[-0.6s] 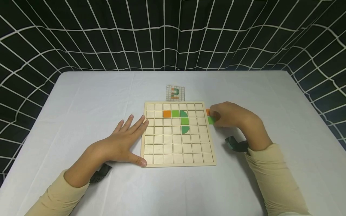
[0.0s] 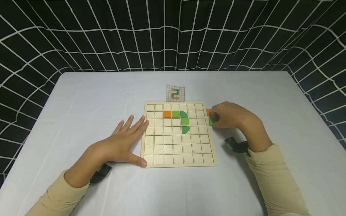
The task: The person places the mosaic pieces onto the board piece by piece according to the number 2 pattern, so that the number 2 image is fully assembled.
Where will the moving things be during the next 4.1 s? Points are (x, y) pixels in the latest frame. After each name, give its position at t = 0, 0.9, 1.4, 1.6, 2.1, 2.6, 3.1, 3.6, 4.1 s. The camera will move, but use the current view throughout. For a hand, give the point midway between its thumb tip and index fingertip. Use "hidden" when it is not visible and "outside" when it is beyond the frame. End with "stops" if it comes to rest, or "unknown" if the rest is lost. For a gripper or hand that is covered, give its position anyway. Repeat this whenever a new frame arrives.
green square tile: (212, 121) (204, 126) (195, 129) (190, 129) (180, 130) (176, 130) stops
right hand: (220, 124) (211, 129) (204, 131) (199, 131) (190, 133) (184, 134) (187, 134) (184, 137) (215, 112)

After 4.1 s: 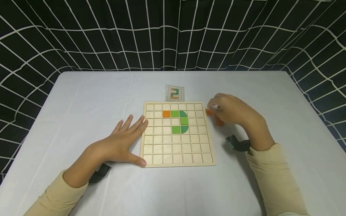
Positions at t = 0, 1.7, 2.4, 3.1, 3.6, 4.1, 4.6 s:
red quarter-circle tile: hidden (227, 107) (216, 108) (201, 116) (197, 117) (189, 121) (179, 125)
right hand: (214, 112) (231, 109) (220, 112) (205, 119) (200, 121) (194, 125) (184, 127)

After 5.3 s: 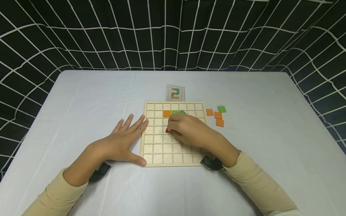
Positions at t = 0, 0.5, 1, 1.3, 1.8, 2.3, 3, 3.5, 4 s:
right hand: (174, 132) (172, 133) (171, 138) (175, 134) (205, 117) (224, 110) stops

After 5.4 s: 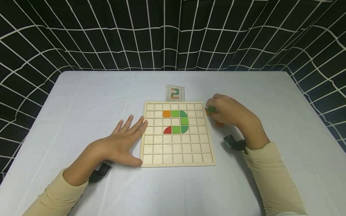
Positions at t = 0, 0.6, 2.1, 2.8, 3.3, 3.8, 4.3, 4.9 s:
green square tile: (211, 110) (204, 113) (176, 131) (169, 140) stops
right hand: (215, 115) (208, 116) (183, 133) (175, 140) (171, 143) (185, 140) (218, 118) (221, 112)

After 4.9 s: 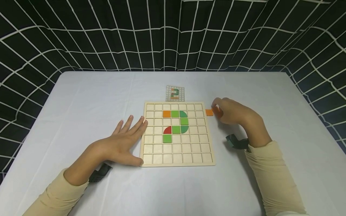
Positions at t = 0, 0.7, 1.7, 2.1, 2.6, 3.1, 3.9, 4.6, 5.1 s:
orange square tile: hidden hidden (206, 123) (201, 131) (191, 140) (178, 149) (172, 150) (168, 151) (168, 149)
right hand: (220, 112) (222, 114) (214, 127) (206, 135) (195, 142) (181, 149) (170, 152) (174, 149) (213, 113)

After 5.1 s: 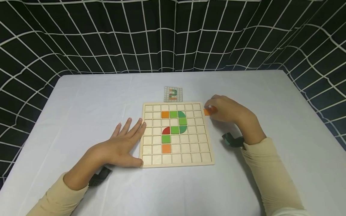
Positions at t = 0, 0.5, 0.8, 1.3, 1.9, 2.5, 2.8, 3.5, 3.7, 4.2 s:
orange square tile: (214, 110) hidden hidden hidden hidden hidden hidden (215, 120) stops
orange square tile: (207, 112) (207, 112) (206, 113) (206, 113) (203, 116) (197, 126) (192, 130) (183, 141) (180, 144) (175, 148)
right hand: (211, 113) (211, 114) (211, 115) (211, 115) (208, 119) (203, 128) (197, 132) (189, 142) (187, 145) (182, 149)

